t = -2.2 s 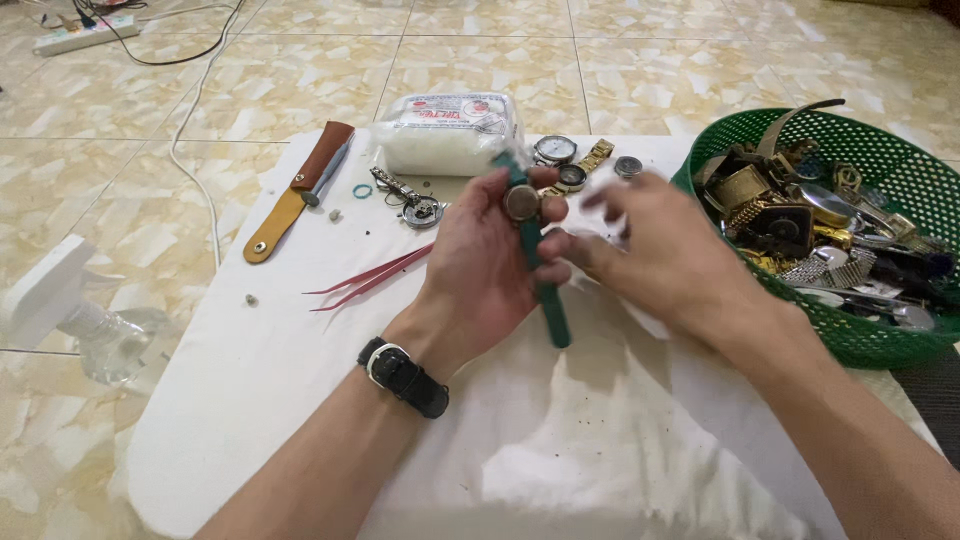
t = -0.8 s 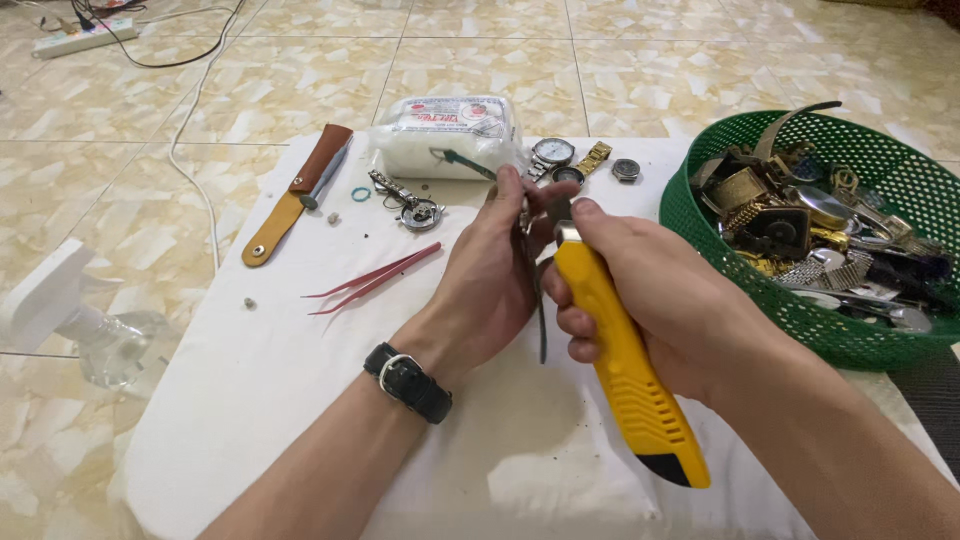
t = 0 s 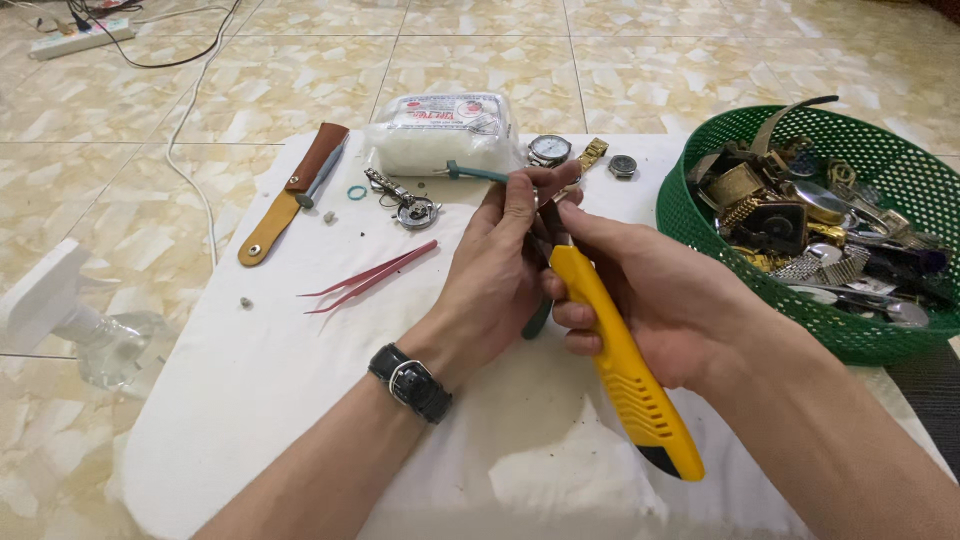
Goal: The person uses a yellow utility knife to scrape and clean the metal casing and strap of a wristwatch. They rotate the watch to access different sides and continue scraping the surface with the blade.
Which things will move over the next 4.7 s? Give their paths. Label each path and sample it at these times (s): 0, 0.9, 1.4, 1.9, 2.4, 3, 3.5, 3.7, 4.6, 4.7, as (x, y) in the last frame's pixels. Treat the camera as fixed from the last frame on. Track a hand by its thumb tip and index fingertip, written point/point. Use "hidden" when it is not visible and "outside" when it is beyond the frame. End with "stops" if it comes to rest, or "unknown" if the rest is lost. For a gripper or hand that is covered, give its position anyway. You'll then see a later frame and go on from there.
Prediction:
wristwatch with green strap: (537, 219) (559, 217) (572, 195) (577, 193) (578, 190) (563, 188) (568, 211) (571, 273) (559, 207) (560, 208)
yellow utility knife: (618, 348) (630, 335) (658, 314) (660, 322) (663, 340) (672, 314) (680, 292) (674, 278) hidden hidden
left hand: (520, 173)/(554, 179) (545, 199)/(568, 176) (547, 190)/(549, 183) (549, 201)/(547, 176) (549, 205)/(544, 183) (536, 197)/(517, 182) (543, 194)/(530, 175) (587, 214)/(592, 213) (585, 198)/(598, 206) (583, 200)/(588, 218)
right hand: (554, 200)/(543, 252) (577, 180)/(561, 224) (593, 193)/(587, 166) (588, 202)/(577, 178) (580, 208)/(596, 173) (573, 214)/(571, 170) (606, 166)/(601, 202) (588, 166)/(588, 193) (594, 149)/(588, 162) (595, 148)/(591, 162)

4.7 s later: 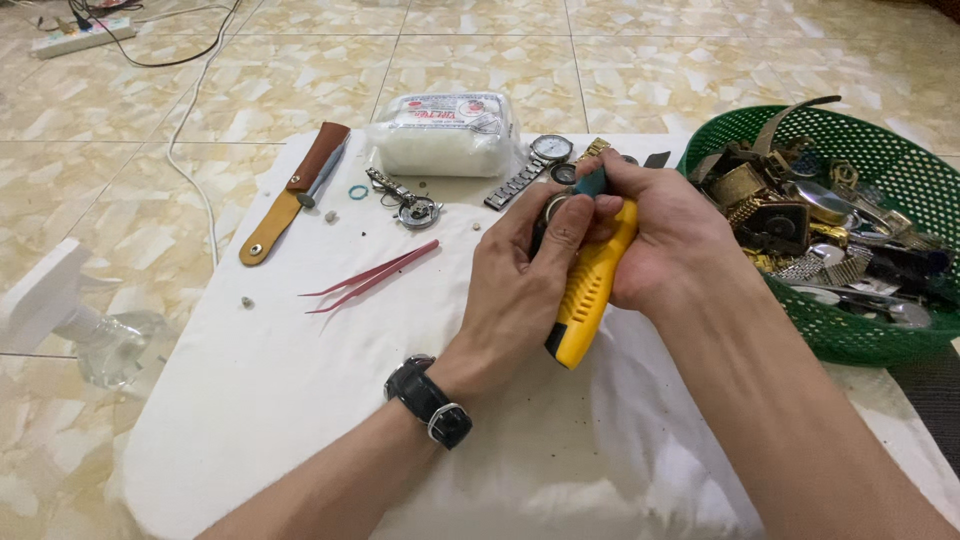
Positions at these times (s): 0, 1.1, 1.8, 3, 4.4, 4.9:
wristwatch with green strap: (561, 207) (570, 219) (578, 197) (582, 200) (520, 224) (546, 233)
yellow utility knife: hidden hidden hidden (725, 326) (702, 363) hidden
left hand: (584, 199)/(589, 217) (603, 218)/(601, 263) (608, 197)/(609, 214) (581, 220)/(605, 213) (529, 165)/(554, 157) (537, 163)/(624, 176)
right hand: (596, 147)/(592, 161) (581, 195)/(607, 244) (605, 160)/(619, 209) (619, 210)/(606, 227) (549, 284)/(584, 304) (558, 267)/(546, 236)

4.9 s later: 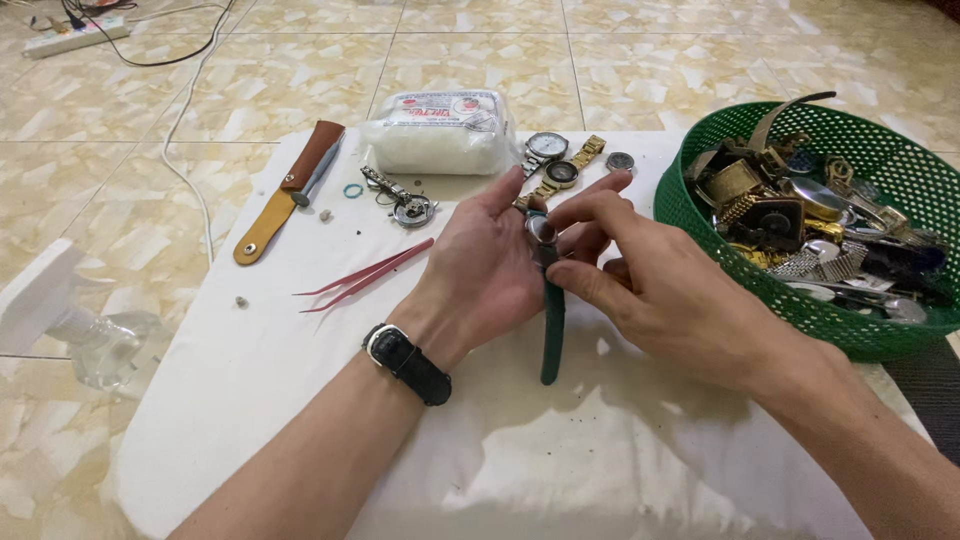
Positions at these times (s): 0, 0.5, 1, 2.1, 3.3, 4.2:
wristwatch with green strap: (540, 231) (541, 232) (539, 233) (533, 233) (529, 231) (608, 220)
yellow utility knife: hidden hidden hidden hidden (661, 336) (702, 298)
left hand: (531, 161)/(618, 174) (517, 164)/(623, 186) (519, 161)/(626, 182) (547, 187)/(624, 178) (523, 183)/(530, 227) (607, 213)/(617, 253)
right hand: (552, 265)/(540, 234) (572, 252)/(546, 235) (568, 257)/(539, 237) (566, 259)/(535, 243) (551, 221)/(545, 235) (624, 218)/(575, 215)

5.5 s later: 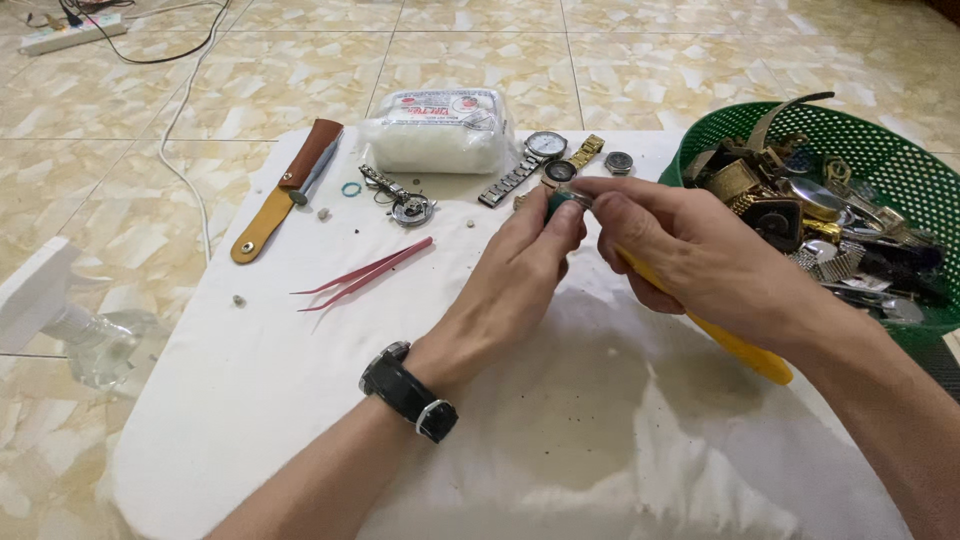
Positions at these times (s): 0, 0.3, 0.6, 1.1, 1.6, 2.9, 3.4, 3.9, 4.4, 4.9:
wristwatch with green strap: (569, 201) (567, 206) (573, 220) (537, 223) (572, 199) (548, 210) (555, 222) (559, 235) (551, 237) (554, 243)
yellow utility knife: (687, 307) (692, 309) (683, 317) (677, 333) (703, 306) (661, 353) (683, 383) (698, 403) (710, 400) (727, 401)
left hand: (574, 202)/(575, 231) (589, 242)/(568, 245) (567, 247)/(553, 245) (538, 232)/(521, 251) (565, 204)/(578, 238) (533, 221)/(509, 258) (535, 231)/(520, 264) (538, 244)/(519, 273) (536, 247)/(513, 275) (536, 251)/(512, 281)
right hand: (604, 199)/(563, 186) (610, 200)/(559, 209) (609, 213)/(602, 282) (589, 222)/(538, 198) (612, 206)/(566, 188) (588, 220)/(531, 249) (582, 229)/(575, 289) (583, 230)/(616, 329) (578, 230)/(613, 325) (578, 227)/(637, 320)

